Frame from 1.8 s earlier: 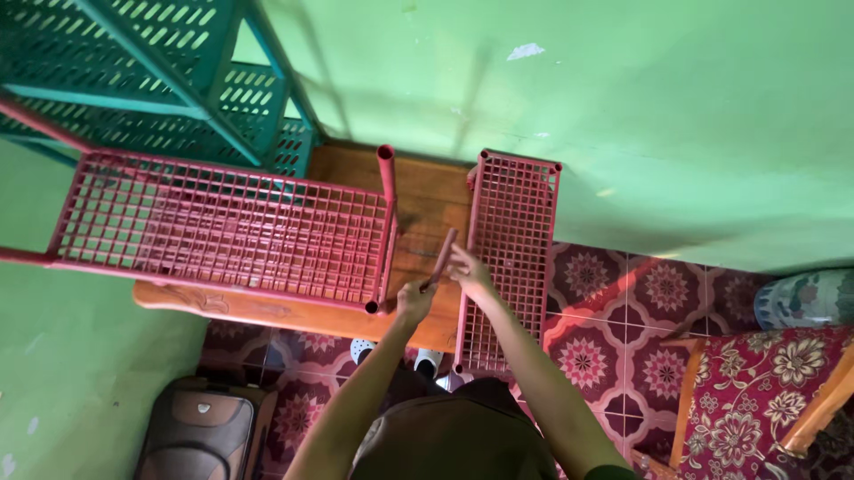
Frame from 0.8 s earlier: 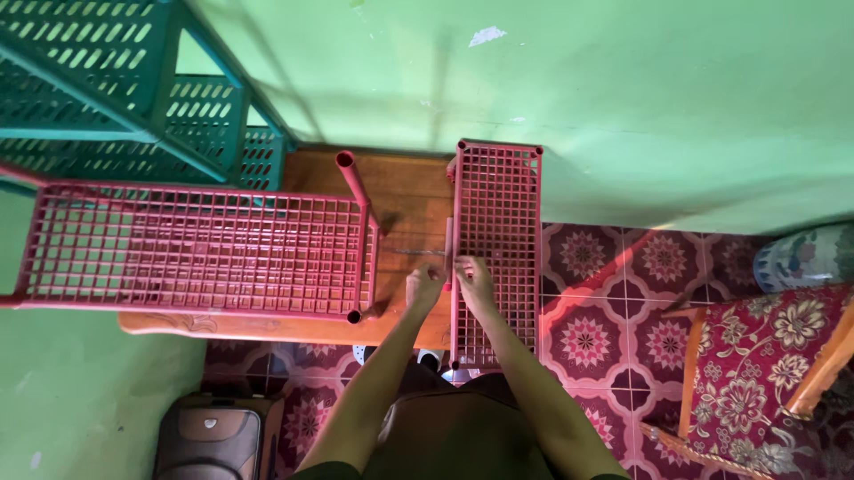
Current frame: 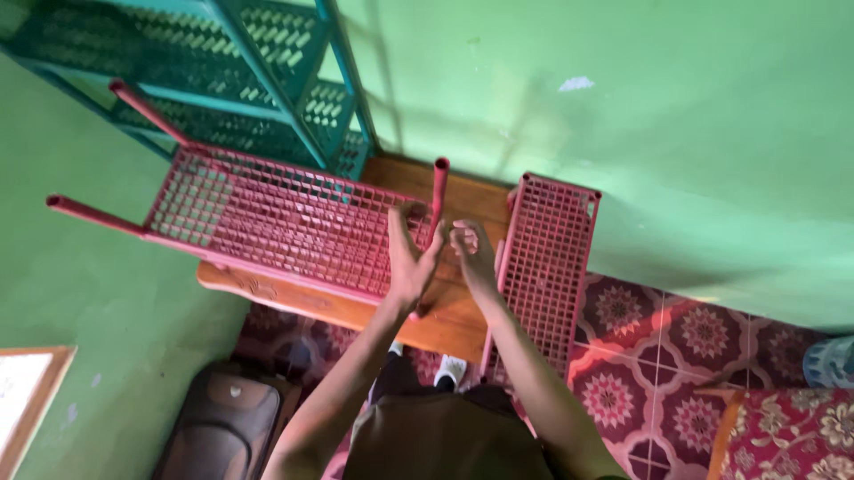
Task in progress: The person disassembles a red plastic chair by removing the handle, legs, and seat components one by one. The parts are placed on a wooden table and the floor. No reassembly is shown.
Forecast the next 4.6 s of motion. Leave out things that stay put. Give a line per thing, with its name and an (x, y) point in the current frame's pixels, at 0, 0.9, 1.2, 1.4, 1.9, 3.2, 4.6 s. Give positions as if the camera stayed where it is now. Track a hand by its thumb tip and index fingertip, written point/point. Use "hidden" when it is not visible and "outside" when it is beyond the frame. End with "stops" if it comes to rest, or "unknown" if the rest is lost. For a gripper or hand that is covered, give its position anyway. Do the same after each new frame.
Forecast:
red plastic tube: (439, 193) (439, 182) (441, 180) (445, 159) (451, 178) (472, 285) (484, 268)
left hand: (443, 228)/(420, 211) (461, 169)/(440, 196) (468, 171)/(444, 193) (476, 159)/(446, 176) (480, 154)/(464, 162) (475, 294)/(471, 285) (457, 300)/(457, 317)
right hand: (455, 234)/(456, 227) (429, 220)/(431, 209) (430, 213)/(431, 206) (423, 212)/(428, 208) (439, 227)/(447, 211) (492, 305)/(491, 303) (481, 294)/(477, 296)

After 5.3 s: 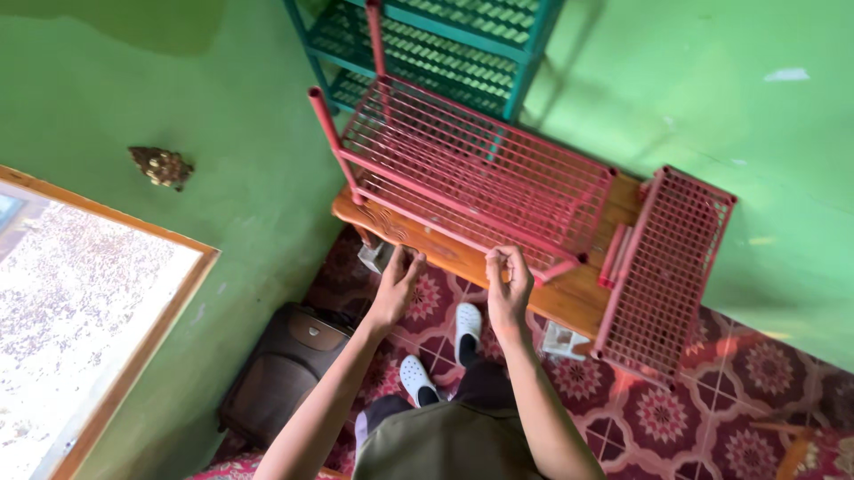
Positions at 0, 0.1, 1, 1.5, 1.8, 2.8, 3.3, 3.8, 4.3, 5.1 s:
red plastic tube: (326, 123) (326, 123) (325, 105) (339, 99) (349, 71) (509, 215) (587, 281) (625, 257) (610, 244) (629, 237)
left hand: (422, 255)/(420, 255) (395, 241)/(390, 233) (333, 133)/(328, 125) (335, 122)/(332, 111) (341, 113)/(332, 96) (475, 240)/(479, 249) (557, 314)/(555, 302) (596, 287)/(596, 280) (600, 266)/(591, 261) (610, 260)/(605, 248)
right hand: (491, 252)/(490, 259) (465, 241)/(463, 247) (299, 88)/(309, 110) (309, 84)/(326, 102) (321, 53)/(340, 69) (504, 221)/(506, 204) (576, 291)/(589, 284) (614, 271)/(627, 264) (620, 272)/(619, 268) (642, 270)/(634, 270)

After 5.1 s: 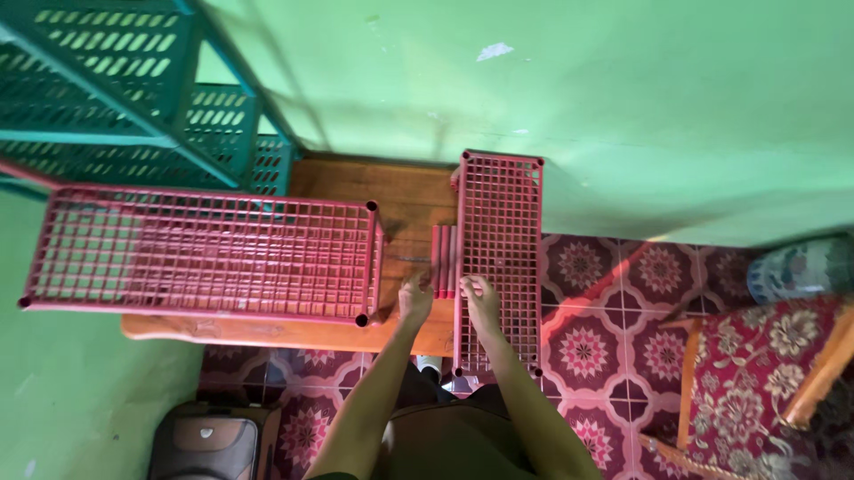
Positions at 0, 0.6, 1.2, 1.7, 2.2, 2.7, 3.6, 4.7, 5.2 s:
red plastic tube: (27, 175) (27, 175) (27, 175) (27, 175) (27, 175) (27, 175) (57, 141) (71, 163) (185, 257)
red plastic grid panel: (207, 255) (207, 255) (207, 255) (250, 250) (238, 255) stops
red plastic rack base with posts: (254, 268) (254, 268) (254, 268) (285, 266) (273, 270) stops
left hand: (433, 277)/(426, 265) (390, 311)/(398, 329) (229, 310)/(247, 303) (261, 309)/(279, 307) (225, 315)/(240, 332) (79, 251)/(57, 244) (97, 189)/(85, 174) (96, 209)/(127, 203) (196, 295)/(215, 305)
right hand: (463, 275)/(460, 274) (423, 264)/(422, 273) (349, 313)/(368, 284) (404, 291)/(405, 280) (274, 285)/(283, 281) (131, 240)/(135, 229) (26, 128)/(55, 157) (58, 153)/(63, 159) (194, 263)/(194, 245)

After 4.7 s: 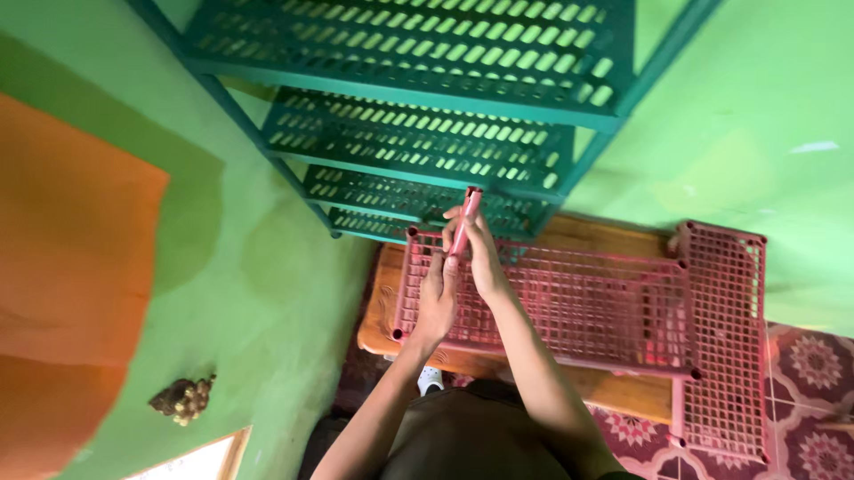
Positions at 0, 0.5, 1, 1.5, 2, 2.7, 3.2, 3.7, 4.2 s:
red plastic tube: (464, 224) (551, 330) (637, 389) (744, 447) (747, 392) (716, 363) (716, 362) (724, 369) (724, 369)
left hand: (450, 260)/(456, 254) (518, 352)/(522, 363) (583, 390)/(590, 396) (670, 463)/(663, 445) (704, 420)/(689, 401) (678, 380)/(663, 371) (678, 380)/(661, 367) (684, 400)/(673, 402) (632, 399)/(606, 378)
right hand: (468, 217)/(449, 217) (542, 327)/(530, 307) (611, 380)/(611, 349) (703, 423)/(706, 396) (705, 386)/(714, 363) (685, 374)/(685, 356) (678, 376)/(681, 359) (687, 364)/(685, 375) (671, 364)/(656, 352)

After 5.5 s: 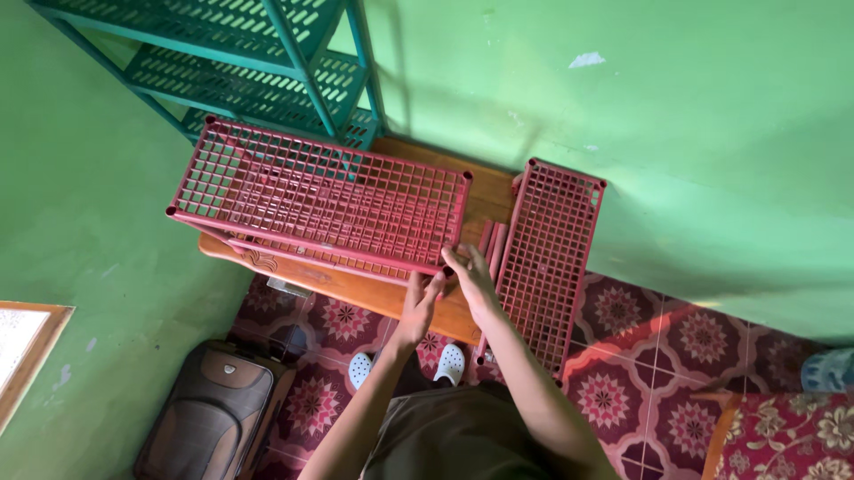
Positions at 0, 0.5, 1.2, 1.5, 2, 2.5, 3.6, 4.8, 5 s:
red plastic grid panel: (323, 196) (334, 190) (333, 210) (330, 203) (330, 201) (327, 199) (319, 207) (310, 177) (310, 178)
left hand: (437, 275)/(438, 268) (469, 223)/(454, 207) (486, 214)/(475, 195) (486, 212)/(476, 199) (488, 206)/(477, 189) (495, 189)/(488, 160) (245, 258)/(261, 260) (206, 201)/(223, 196) (195, 196)/(222, 187)
right hand: (448, 250)/(449, 250) (477, 225)/(484, 211) (479, 205)/(479, 198) (475, 206)/(479, 195) (475, 203)/(479, 194) (482, 217)/(489, 206) (341, 250)/(341, 242) (215, 205)/(175, 188) (216, 208)/(178, 188)

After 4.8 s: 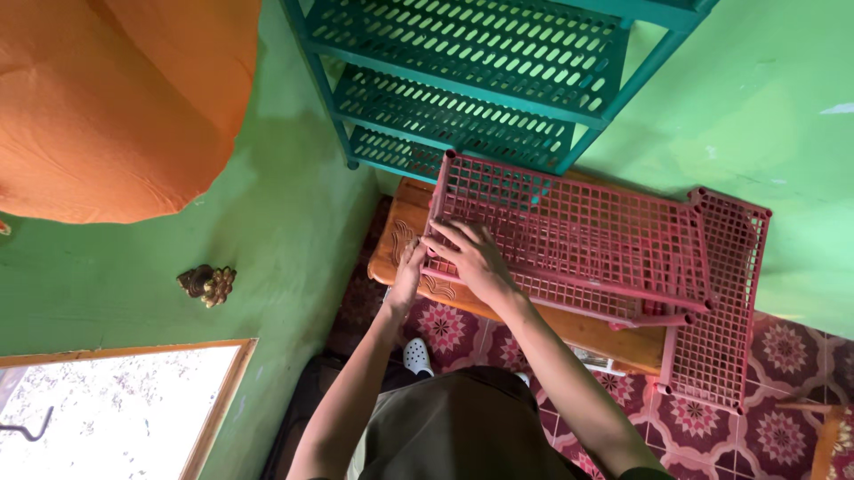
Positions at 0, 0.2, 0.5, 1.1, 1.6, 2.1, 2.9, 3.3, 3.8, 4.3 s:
red plastic grid panel: (571, 232) (571, 233) (570, 230) (575, 232) (577, 225) (580, 225) (587, 261) (575, 277) (631, 252) (779, 329)
left hand: (421, 242)/(422, 234) (426, 241)/(437, 229) (426, 242)/(435, 238) (424, 203)/(429, 191) (448, 165)/(452, 141) (451, 168)/(452, 143) (458, 199)/(464, 200) (443, 226)/(449, 228) (456, 270)/(469, 255) (608, 402)/(596, 360)
right hand: (456, 253)/(425, 237) (457, 256)/(428, 237) (462, 251)/(434, 233) (458, 218)/(447, 206) (463, 148)/(467, 146) (461, 145)/(462, 154) (458, 165)/(463, 180) (471, 209)/(472, 196) (606, 343)/(632, 329) (712, 429)/(731, 408)

